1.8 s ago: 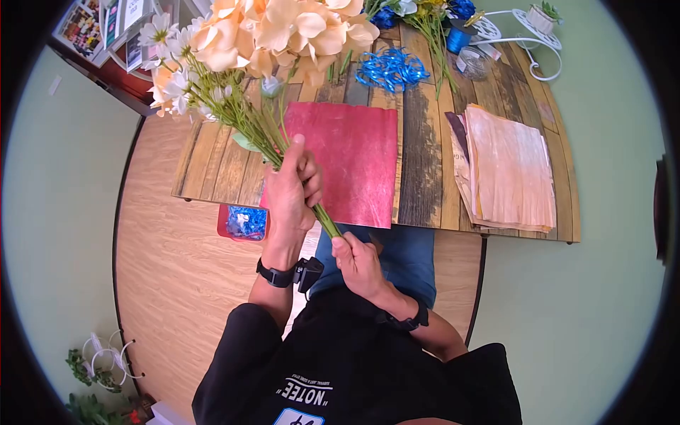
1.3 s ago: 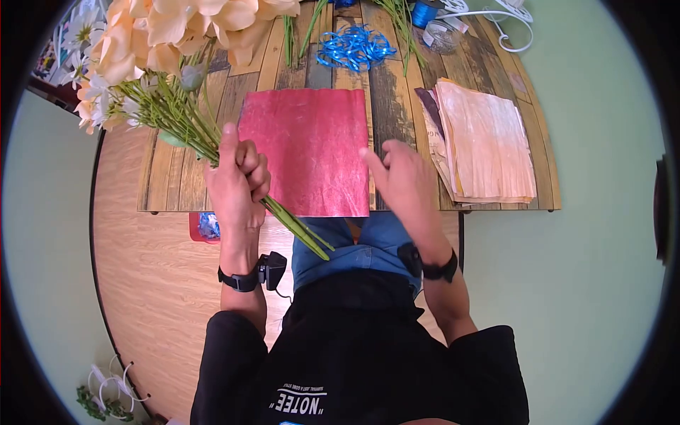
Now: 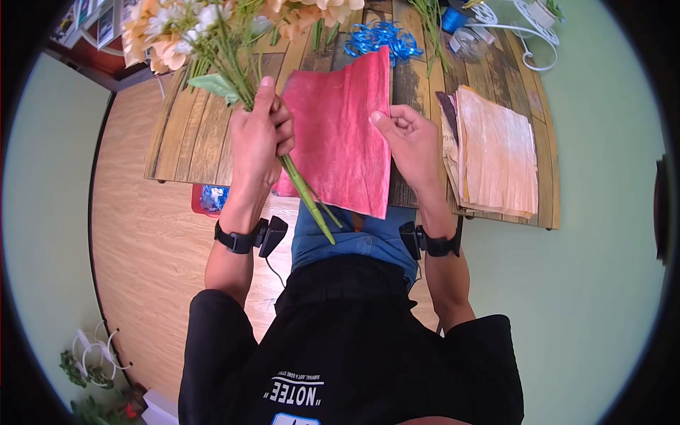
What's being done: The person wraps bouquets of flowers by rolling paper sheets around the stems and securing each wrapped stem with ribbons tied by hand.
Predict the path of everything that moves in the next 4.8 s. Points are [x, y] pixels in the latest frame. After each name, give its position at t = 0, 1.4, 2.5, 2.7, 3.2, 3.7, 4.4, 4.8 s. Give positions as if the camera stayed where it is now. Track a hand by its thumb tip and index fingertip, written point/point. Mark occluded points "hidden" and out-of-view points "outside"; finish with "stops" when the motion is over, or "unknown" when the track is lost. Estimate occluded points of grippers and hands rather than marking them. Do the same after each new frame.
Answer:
peach and white flower bouquet: [232, 58] [294, 80] [299, 82] [287, 80] [279, 82] [283, 78] [281, 74] [283, 72]
pink wrapping paper sheet: [333, 138] [292, 166] [308, 190] [315, 203] [305, 187] [306, 185] [309, 169] [307, 172]
left hand: [269, 78]/[268, 112] [307, 73]/[327, 96] [325, 85]/[329, 96] [309, 91]/[321, 99] [302, 85]/[301, 98] [306, 77]/[306, 89] stops
right hand: [375, 115]/[375, 115] [348, 122]/[335, 127] [340, 166]/[334, 161] [345, 172]/[338, 170] [344, 180]/[334, 173] [340, 147]/[340, 153] [344, 139]/[333, 141] [330, 133]/[319, 134]

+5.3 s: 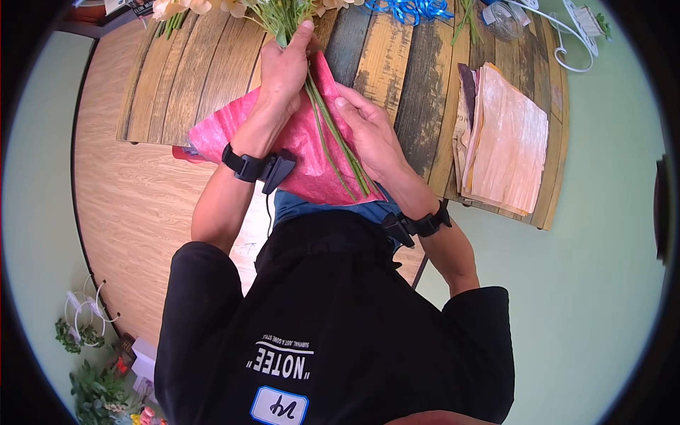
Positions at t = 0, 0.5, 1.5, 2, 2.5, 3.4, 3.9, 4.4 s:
peach and white flower bouquet: [282, 17] [300, 19] outside outside outside outside stops
pink wrapping paper sheet: [297, 138] [302, 141] [265, 125] [252, 123] [263, 119] [271, 116] [283, 112] [279, 114]
tangled bundle of blue ribbon: [410, 10] [410, 10] [410, 10] outside outside [584, 45] [536, 66] [526, 62]
left hand: [310, 24]/[315, 37] [326, 22]/[329, 42] outside/[284, 7] outside/[260, 21] outside/[268, 25] outside/[267, 20] outside/[269, 20] outside/[269, 22]
right hand: [338, 98]/[325, 86] [316, 99]/[309, 92] [309, 58]/[315, 38] [378, 8]/outside [392, 3]/outside [587, 34]/[585, 33] [536, 56]/[538, 52] [552, 60]/[553, 51]

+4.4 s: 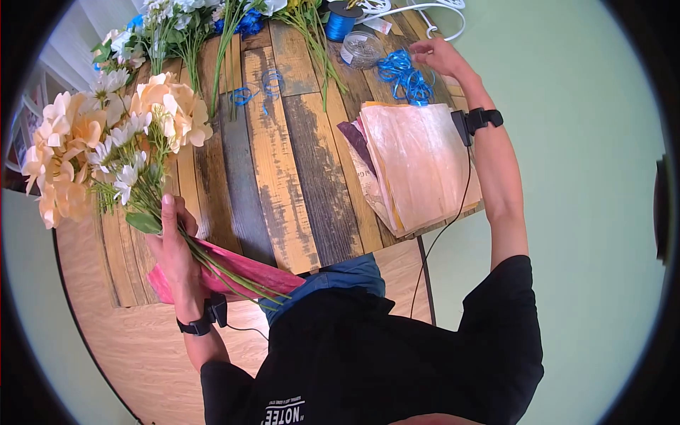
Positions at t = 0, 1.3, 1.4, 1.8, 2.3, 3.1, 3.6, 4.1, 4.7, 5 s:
peach and white flower bouquet: [133, 170] [132, 174] [133, 175] [131, 178] [131, 183] [134, 183] [219, 164] [183, 166] [140, 213] [145, 221]
pink wrapping paper sheet: [218, 272] [214, 273] [215, 275] [215, 285] [217, 284] [213, 287] [235, 284] [250, 237] [242, 227] [242, 227]
loose curled blue ribbon strand: [256, 91] [256, 91] [256, 91] [254, 106] [293, 100] hidden hidden hidden hidden hidden
left hand: [166, 192]/[177, 210] [165, 199]/[177, 211] [168, 200]/[178, 215] [163, 206]/[171, 219] [161, 209]/[170, 223] [165, 204]/[178, 222] [237, 185]/[235, 208] [204, 172]/[214, 175] [168, 219]/[175, 218] [177, 221]/[187, 222]
right hand: [414, 57]/[413, 46] [358, 58]/[361, 40] [313, 77]/[317, 57] [255, 102]/[272, 86] [312, 87]/[312, 85] [400, 66]/[412, 54] [243, 256]/[249, 250] [276, 194]/[286, 208] [289, 203]/[303, 173] [276, 255]/[271, 216]

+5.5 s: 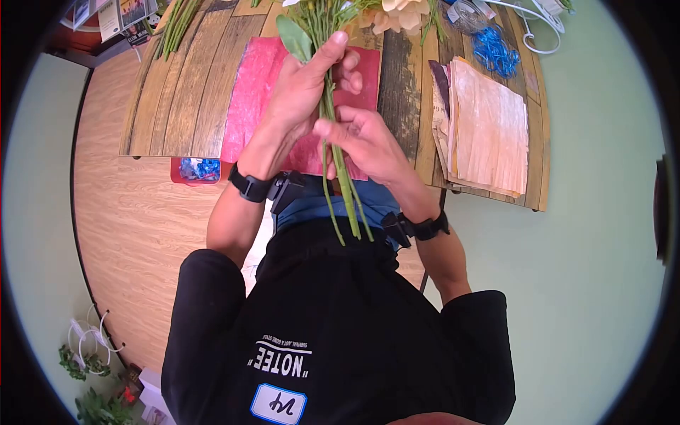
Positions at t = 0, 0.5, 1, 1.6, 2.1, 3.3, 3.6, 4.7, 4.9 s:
peach and white flower bouquet: [324, 21] [341, 43] [422, 40] [493, 29] [549, 64] [579, 109] [586, 121] [590, 155] [596, 153]
left hand: [340, 31]/[346, 54] [366, 25]/[366, 52] [358, 37]/[382, 37] [334, 100]/[376, 103] [337, 98]/[381, 97] [348, 97]/[401, 104] [356, 104]/[412, 116] [362, 106]/[418, 112] [362, 103]/[421, 114]
right hand: [318, 124]/[318, 140] [340, 103]/[337, 130] [406, 61]/[381, 101] [453, 47]/[420, 70] [490, 73]/[447, 95] [525, 97]/[469, 126] [526, 101]/[469, 131] [544, 144]/[495, 136] [555, 144]/[505, 133]

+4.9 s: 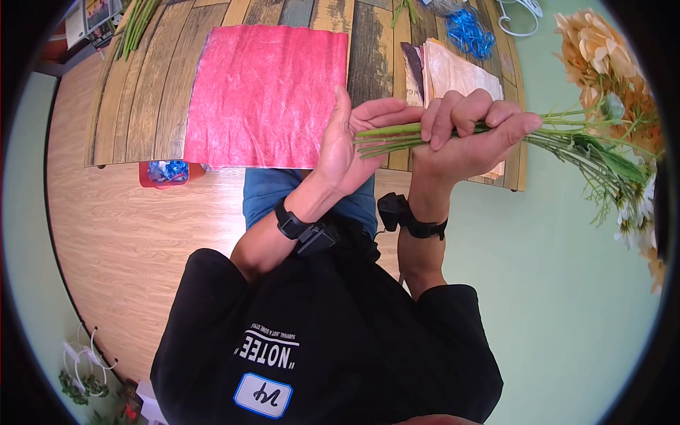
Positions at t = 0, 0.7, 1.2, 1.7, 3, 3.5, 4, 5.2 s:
peach and white flower bouquet: [590, 138] [584, 114] [524, 26] outside [390, 25] outside outside outside
left hand: [331, 89]/[396, 98] [370, 127]/[398, 129] [371, 152]/[389, 152] [345, 127]/[352, 106] [371, 71]/[375, 81] [335, 49]/[331, 84] [296, 45]/[289, 79] [307, 55]/[295, 76]
right hand: [547, 128]/[490, 115] [549, 112]/[490, 106] [464, 42]/[421, 91] [383, 15]/[370, 76] [373, 22]/[334, 61] [354, 75]/[359, 93] [328, 133]/[339, 144] [356, 59]/[364, 56]

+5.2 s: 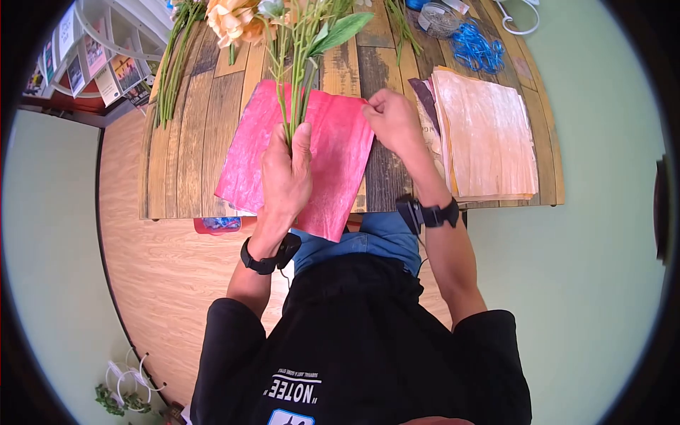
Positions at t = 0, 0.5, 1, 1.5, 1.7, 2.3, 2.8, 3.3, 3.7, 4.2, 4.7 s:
peach and white flower bouquet: [294, 53] [373, 54] [379, 73] [378, 82] [378, 90] [375, 98] [364, 113] [367, 117] [367, 116] [366, 119] [361, 123]
pink wrapping paper sheet: [303, 157] [298, 162] [294, 162] [292, 162] [289, 164] [289, 168] [289, 171] [293, 167] [291, 169] [291, 170] [289, 176]
left hand: [306, 125]/[303, 143] [339, 141]/[321, 144] [343, 152]/[324, 153] [346, 158]/[328, 141] [346, 164]/[333, 142] [338, 174]/[325, 164] [335, 184]/[322, 177] [336, 187]/[323, 176] [333, 198]/[319, 179] [314, 235]/[295, 210] [317, 239]/[298, 220]
right hand: [365, 108]/[373, 103] [372, 140]/[384, 120] [367, 146]/[373, 126] [365, 137]/[370, 127] [364, 132]/[364, 134] [358, 136]/[360, 141] [363, 134]/[363, 138] [364, 132]/[363, 139] [364, 135]/[364, 142] [359, 158]/[361, 155] [361, 190]/[349, 165]

